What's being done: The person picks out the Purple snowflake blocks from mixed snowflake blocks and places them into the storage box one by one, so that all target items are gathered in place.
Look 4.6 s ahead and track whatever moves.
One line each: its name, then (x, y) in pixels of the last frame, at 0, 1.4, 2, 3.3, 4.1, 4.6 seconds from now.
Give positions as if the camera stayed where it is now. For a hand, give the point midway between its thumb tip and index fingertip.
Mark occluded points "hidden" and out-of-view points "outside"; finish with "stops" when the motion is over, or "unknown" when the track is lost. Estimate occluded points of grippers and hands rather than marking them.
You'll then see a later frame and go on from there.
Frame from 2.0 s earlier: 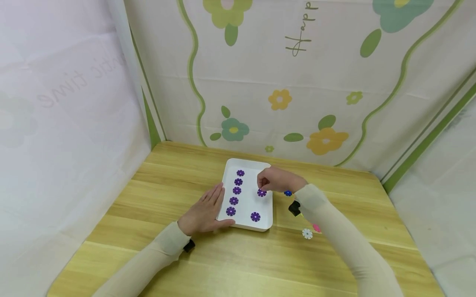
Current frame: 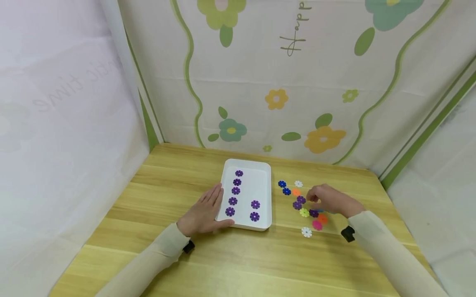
purple snowflake block: (314, 213) (307, 204) (273, 185) (256, 193) stops
right hand: (309, 208) (309, 203) (275, 186) (257, 190) (293, 191) (304, 200)

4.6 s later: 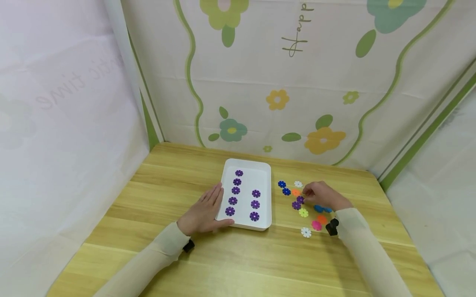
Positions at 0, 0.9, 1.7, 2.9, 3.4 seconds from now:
purple snowflake block: (300, 200) (300, 199) (299, 186) (257, 182) (257, 183)
right hand: (304, 200) (301, 203) (301, 188) (257, 181) (257, 183)

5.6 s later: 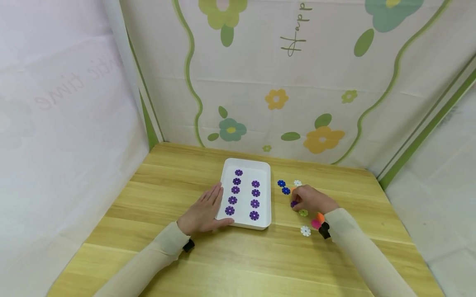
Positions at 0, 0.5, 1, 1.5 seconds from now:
purple snowflake block: (295, 204) (296, 205) (292, 193) (276, 176)
right hand: (293, 210) (296, 204) (294, 191) (278, 175)

